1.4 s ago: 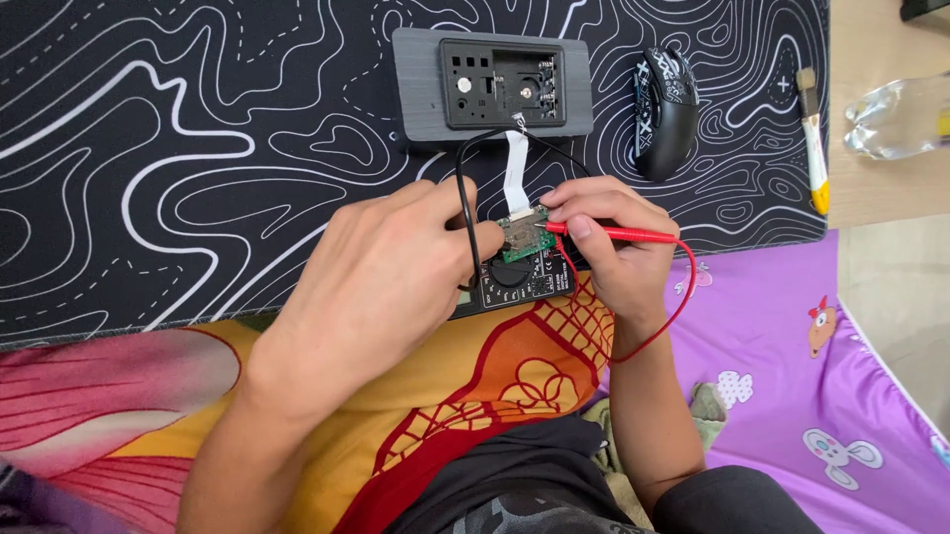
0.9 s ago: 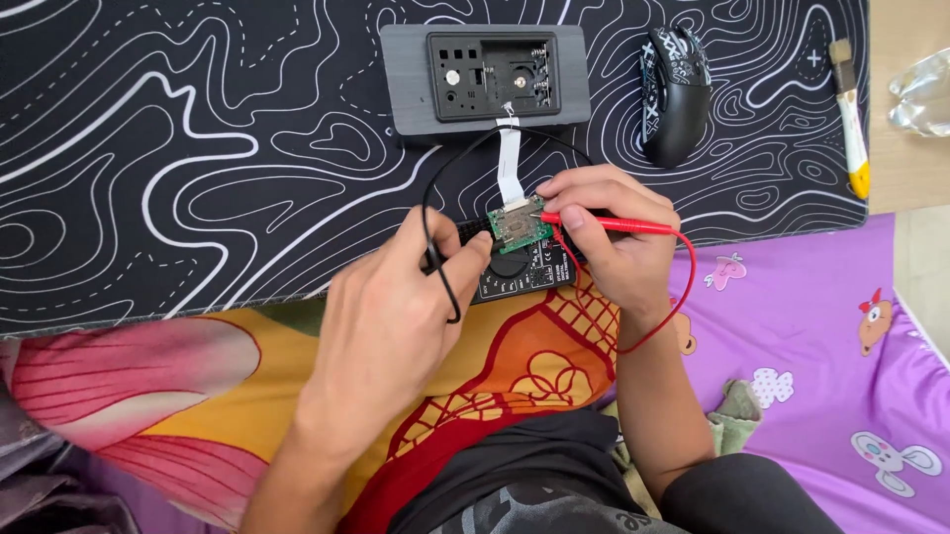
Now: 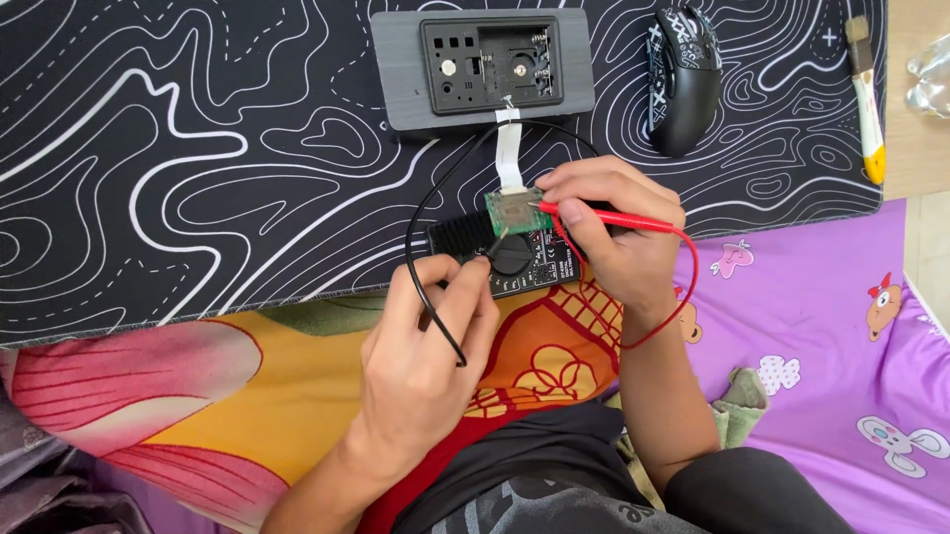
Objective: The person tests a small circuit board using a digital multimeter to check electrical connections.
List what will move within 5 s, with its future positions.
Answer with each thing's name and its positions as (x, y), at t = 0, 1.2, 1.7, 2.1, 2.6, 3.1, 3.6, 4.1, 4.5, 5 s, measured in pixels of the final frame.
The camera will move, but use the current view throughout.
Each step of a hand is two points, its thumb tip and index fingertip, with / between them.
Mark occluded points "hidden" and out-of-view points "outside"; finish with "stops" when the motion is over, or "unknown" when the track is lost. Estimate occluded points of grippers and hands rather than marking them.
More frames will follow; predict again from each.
black multimeter probe: (473, 267) (295, 179) stops
red multimeter probe: (606, 217) (572, 207) (586, 216) (587, 221) (588, 223) (592, 223) (595, 223) (592, 223) stops
black finned heatsink: (462, 234) (462, 200) (452, 192) (416, 177) (391, 198) (463, 218) stops
left hand: (479, 292)/(482, 261) (506, 285)/(474, 223) (505, 267)/(458, 200) (488, 248)/(423, 181) (385, 223)/(383, 203) (464, 249)/(472, 225) (463, 249)/(474, 219) (465, 251)/(475, 219) (459, 249)/(469, 222) (453, 269)/(468, 232)
right hand: (558, 207)/(553, 196) (522, 231)/(521, 183) (531, 244)/(536, 211) (531, 250)/(539, 213) (531, 248)/(541, 214) (534, 250)/(547, 216) (535, 250)/(549, 213) (537, 247)/(541, 205) (534, 248)/(541, 212) (533, 251)/(539, 214)

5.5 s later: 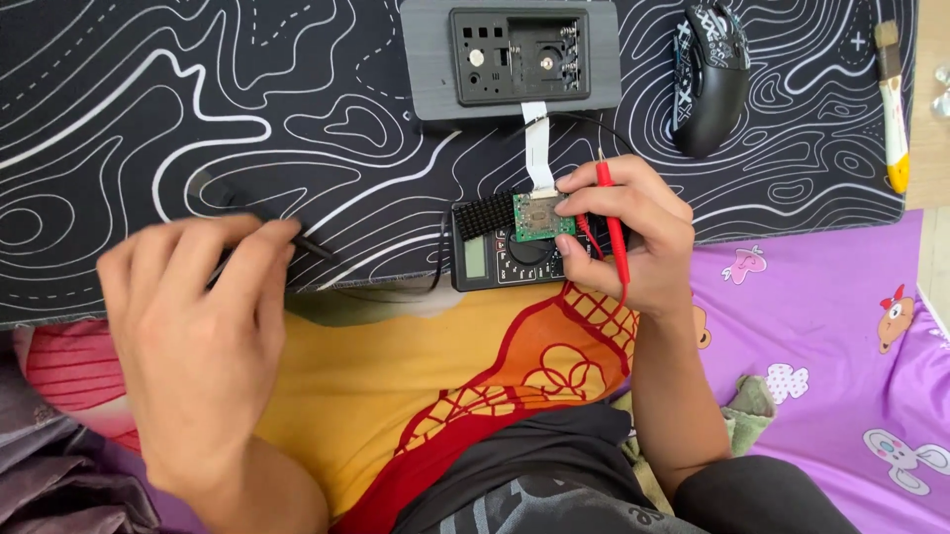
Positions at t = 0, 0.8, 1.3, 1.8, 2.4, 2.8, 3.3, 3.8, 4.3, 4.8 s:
black multimeter probe: (297, 240) (415, 259) (470, 230) (468, 241) (463, 240) (464, 240) (462, 237) (458, 239) (461, 238) (437, 290)
red multimeter probe: (613, 223) (616, 223) (613, 223) (612, 223) (664, 215) (642, 225) (640, 225) (645, 217) (651, 209) (643, 210)
small green circuit board: (543, 217) (546, 216) (542, 217) (543, 216) (544, 213) (544, 215) (544, 212) (543, 215) (543, 214) (539, 237)
left hand: (281, 252)/(292, 224) (432, 277)/(420, 249) (483, 240)/(471, 219) (487, 243)/(481, 225) (488, 239)/(479, 222) (486, 241)/(479, 227) (483, 238)/(478, 221) (484, 238)/(476, 222) (482, 237)/(475, 223) (488, 242)/(488, 229)
right hand: (557, 245)/(565, 208) (559, 244)/(567, 208) (555, 246)/(564, 208) (555, 246)/(563, 208) (660, 204)/(643, 138) (603, 217)/(610, 194) (587, 225)/(581, 207) (598, 213)/(591, 200) (605, 201)/(600, 192) (596, 198)/(578, 196)

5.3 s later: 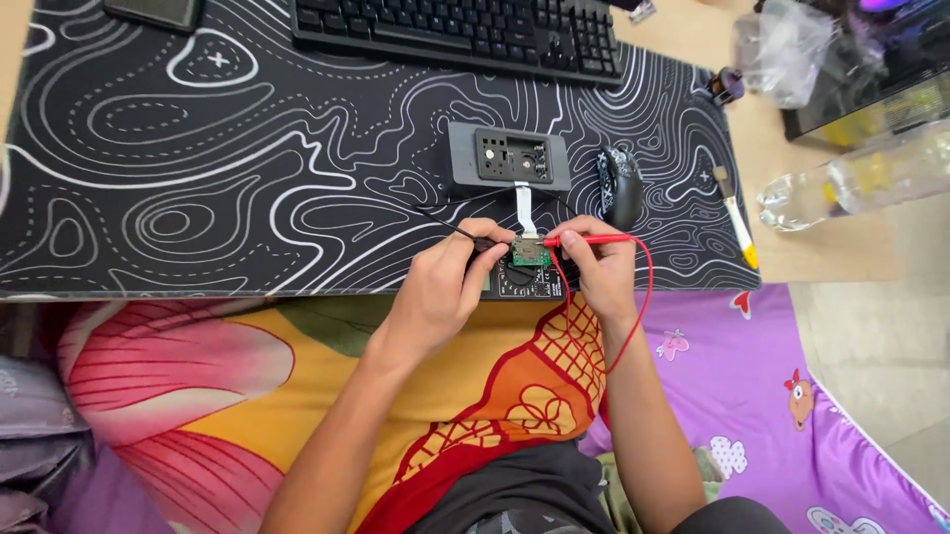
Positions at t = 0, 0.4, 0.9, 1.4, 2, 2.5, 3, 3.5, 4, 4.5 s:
black multimeter probe: (485, 243) (489, 242) (524, 227) (541, 221) (532, 211) (528, 220) (532, 241) (528, 232) hidden hidden
red multimeter probe: (589, 240) (587, 237) (570, 230) (575, 228) (574, 222) (577, 223) (574, 236) (585, 235) (569, 212) (609, 248)
small green circuit board: (531, 252) (538, 264) (551, 268) (556, 259) (556, 250) (555, 251) (561, 249) (559, 222) (551, 217) (545, 236)
left hand: (502, 250)/(501, 246) (507, 249)/(502, 248) (542, 242)/(531, 236) (548, 236)/(545, 232) (542, 227)/(540, 221) (539, 237)/(538, 230) (541, 253)/(543, 251) (540, 241)/(542, 223) (528, 240)/(539, 230) (531, 257)/(534, 241)
right hand: (564, 232)/(551, 238) (563, 230)/(549, 234) (546, 231)/(536, 230) (556, 231)/(545, 229) (555, 224)/(546, 222) (557, 223)/(548, 223) (550, 239)/(547, 243) (559, 241)/(557, 242) (554, 230)/(559, 228) (564, 261)/(558, 248)

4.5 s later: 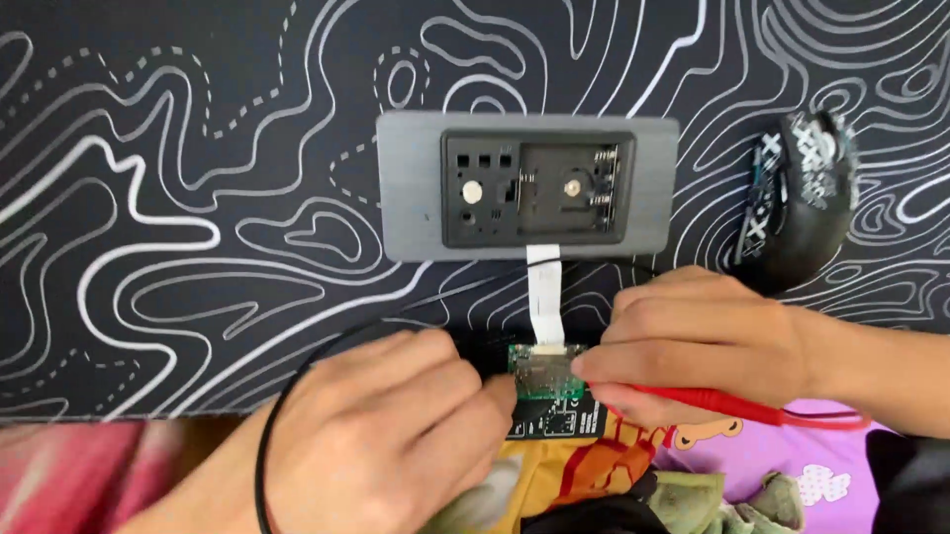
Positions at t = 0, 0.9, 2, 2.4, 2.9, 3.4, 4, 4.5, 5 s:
red multimeter probe: (690, 395) (671, 398) (669, 409) (666, 409) (666, 410) (661, 412) stops
left hand: (498, 430)/(512, 397) (471, 430)/(485, 399) (461, 430)/(476, 402) (463, 423)/(480, 402) (464, 427)/(478, 397) stops
right hand: (591, 375)/(580, 365) (586, 374)/(588, 380) (589, 383)/(588, 391) (587, 383)/(586, 387) (585, 386)/(580, 387) (580, 389)/(578, 390) stops

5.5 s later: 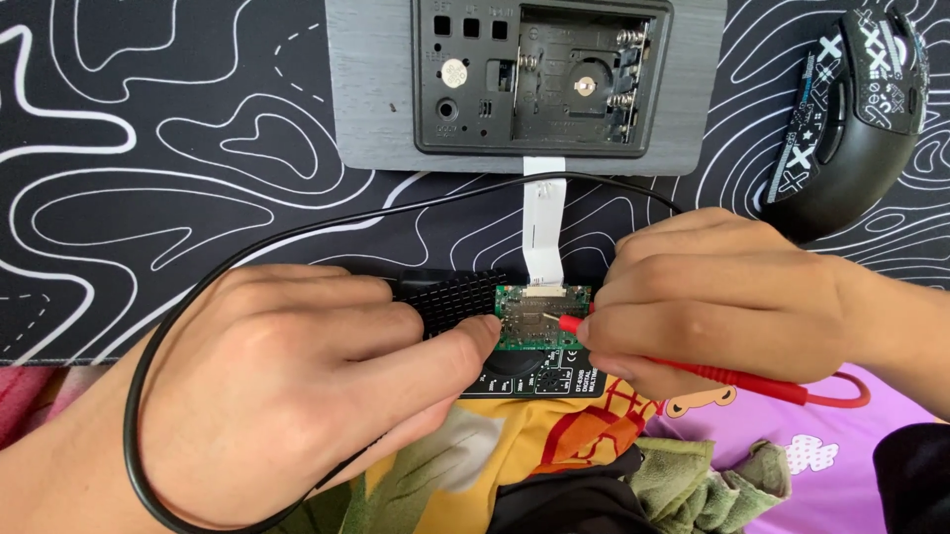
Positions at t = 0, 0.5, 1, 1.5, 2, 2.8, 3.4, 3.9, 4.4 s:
red multimeter probe: (684, 366) (681, 362) (679, 355) (681, 354) (692, 361) (714, 362) (709, 347) (714, 333) (715, 340)
right hand: (593, 351)/(593, 345) (600, 360)/(592, 344) (591, 348)/(592, 333) (592, 340)/(593, 332) (599, 337)/(595, 333) (614, 340)/(618, 341) (614, 309)/(617, 322) (612, 295)/(615, 304) (616, 308)/(617, 314)

